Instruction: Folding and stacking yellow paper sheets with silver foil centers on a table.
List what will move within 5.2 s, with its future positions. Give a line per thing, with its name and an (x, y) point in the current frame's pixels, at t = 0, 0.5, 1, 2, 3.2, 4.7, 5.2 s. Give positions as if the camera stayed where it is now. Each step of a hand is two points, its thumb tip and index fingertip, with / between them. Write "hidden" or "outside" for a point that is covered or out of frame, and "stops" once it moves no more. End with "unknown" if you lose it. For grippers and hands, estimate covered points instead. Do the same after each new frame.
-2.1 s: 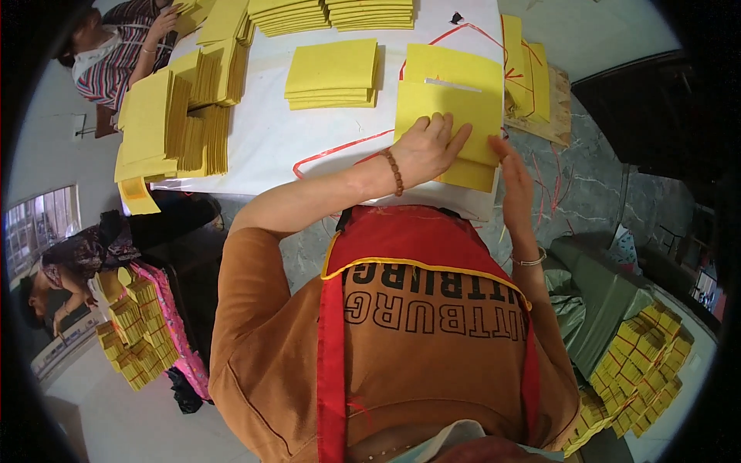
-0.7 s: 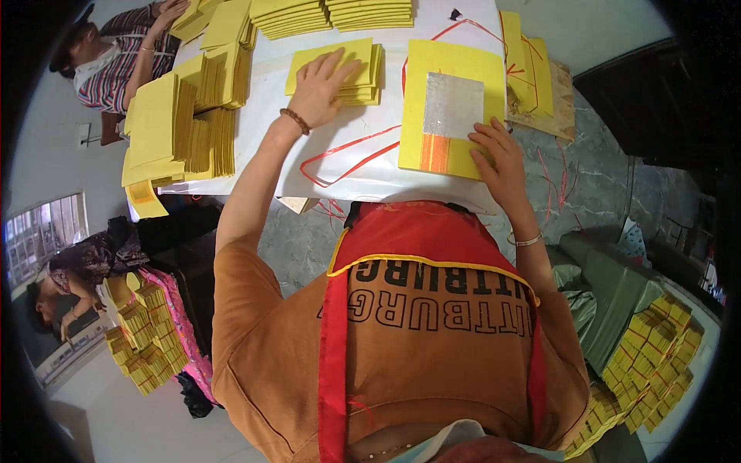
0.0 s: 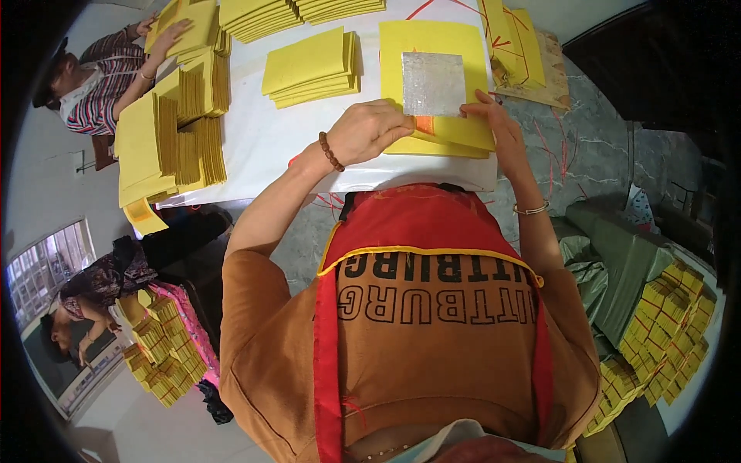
yellow paper sheets with silver foil: (434, 86) (434, 85) (435, 82) (431, 87) (432, 87) (301, 54) (301, 54)
yellow paper sheets with silver foil: hidden hidden (436, 138) (436, 138) (436, 138) (436, 138) (430, 79)
left hand: (408, 133)/(408, 126) (400, 122)/(402, 125) (403, 127)/(406, 113) (391, 97)/(387, 107) (428, 117)/(445, 90) (357, 97)/(365, 66) (407, 135)/(406, 125)
right hand: (490, 107)/(467, 109) (497, 108)/(468, 106) (472, 120)/(475, 100) (465, 101)/(474, 76) (465, 132)/(464, 105) (462, 124)/(461, 108) (504, 100)/(474, 99)

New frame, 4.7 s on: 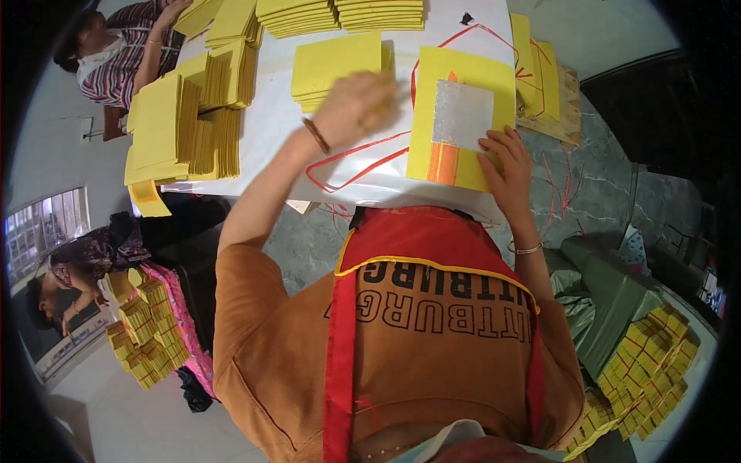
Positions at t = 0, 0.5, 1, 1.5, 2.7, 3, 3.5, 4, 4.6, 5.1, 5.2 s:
yellow paper sheets with silver foil: (462, 116) (463, 114) (463, 112) (464, 110) (460, 122) (462, 124) (463, 123) (462, 122) (327, 47) (345, 65) (343, 67)
left hand: (387, 115)/(401, 87) (432, 162)/(431, 152) (426, 143)/(425, 148) (427, 154)/(433, 141) (419, 119)/(408, 120) (454, 181)/(472, 141) (453, 179)/(467, 141) (458, 152)/(476, 127) (305, 72)/(328, 45) (329, 92)/(345, 70) (331, 97)/(341, 73)
right hand: (483, 158)/(484, 142) (527, 142)/(498, 135) (525, 141)/(498, 133) (494, 151)/(499, 135) (489, 138)/(497, 120) (490, 138)/(498, 120) (461, 183)/(470, 149) (468, 175)/(484, 140) (489, 163)/(499, 139) (467, 150)/(469, 128) (458, 135)/(462, 111)

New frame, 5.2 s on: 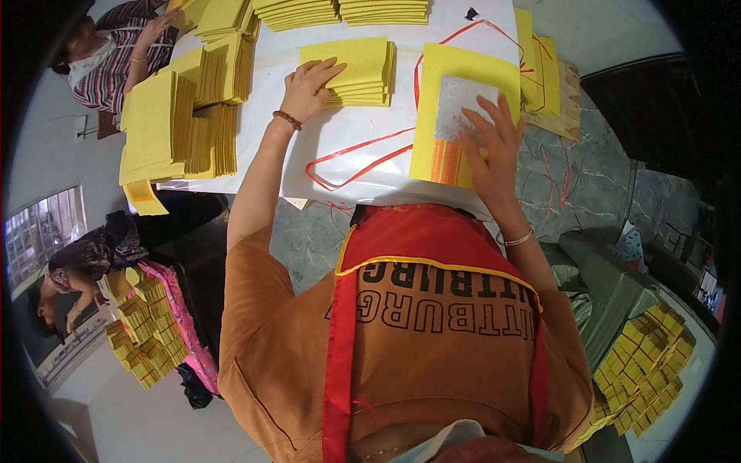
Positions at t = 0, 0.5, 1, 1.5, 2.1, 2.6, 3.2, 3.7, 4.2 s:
stack of folded yellow paper: (345, 73) (343, 71) (348, 73) (340, 77) (311, 88) (316, 85) (275, 61) (318, 75) (298, 65)
left hand: (331, 91)/(342, 66) (332, 79)/(339, 67) (326, 69)/(298, 71) (322, 79)/(326, 76) (309, 127)/(278, 75) (317, 118)/(295, 76) (292, 93)/(272, 65) (346, 118)/(334, 80) (300, 84)/(292, 52)
right hand: (464, 135)/(468, 111) (353, 70)/(385, 33) (374, 72)/(389, 57) (372, 70)/(382, 61) (346, 113)/(350, 59) (348, 110)/(359, 69) (335, 64)/(335, 52) (355, 28)/(332, 42) (335, 58)/(343, 39)

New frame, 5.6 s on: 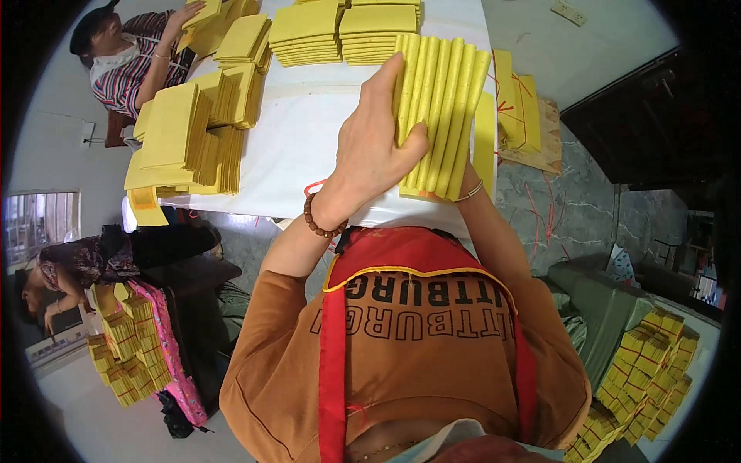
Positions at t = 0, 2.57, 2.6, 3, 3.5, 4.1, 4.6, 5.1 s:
stack of folded yellow paper: (440, 116) (338, 87) stops
yellow paper sheets with silver foil: (485, 137) (485, 137) (485, 137) (447, 141) stops
left hand: (416, 125)/(393, 61) (413, 170)/(417, 138) (423, 184)/(434, 151) (428, 185)/(427, 176) (428, 186)/(426, 180) (422, 169)/(420, 173) stops
right hand: (457, 104)/(413, 94) (475, 167)/(477, 157) (471, 171)/(473, 161) (482, 160)/(473, 161) (492, 152)/(473, 156) (502, 150)/(473, 156) (505, 151)/(475, 158) (496, 165)/(474, 158)

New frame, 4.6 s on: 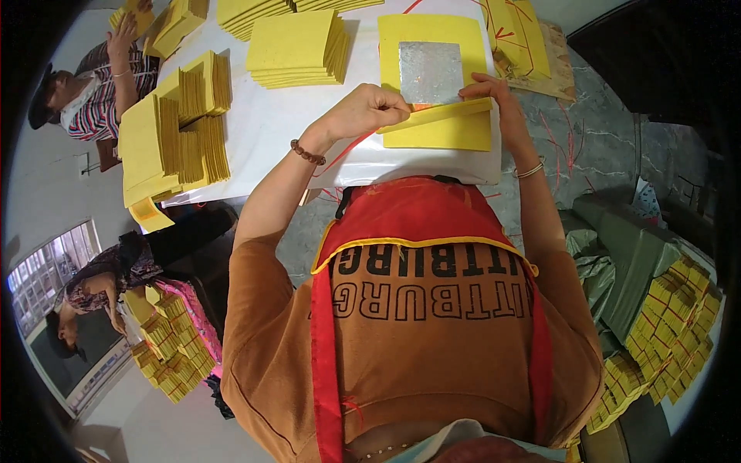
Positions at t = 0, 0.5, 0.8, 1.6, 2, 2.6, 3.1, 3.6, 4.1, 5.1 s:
left hand: (402, 116)/(406, 120) (402, 119)/(407, 123) (401, 119)/(408, 125) (417, 127)/(416, 113) (412, 109)/(411, 115) (416, 130)/(428, 119) (416, 148)/(427, 119) (413, 142)/(426, 119) (420, 120)/(428, 106) (394, 91)/(404, 76)
right hand: (499, 82)/(467, 93) (491, 99)/(466, 94) (481, 124)/(465, 93) (483, 106)/(466, 95) (469, 123)/(465, 85) (471, 123)/(461, 93) (470, 124)/(461, 92) (471, 126)/(461, 92) (474, 134)/(461, 84) (469, 106)/(463, 88)

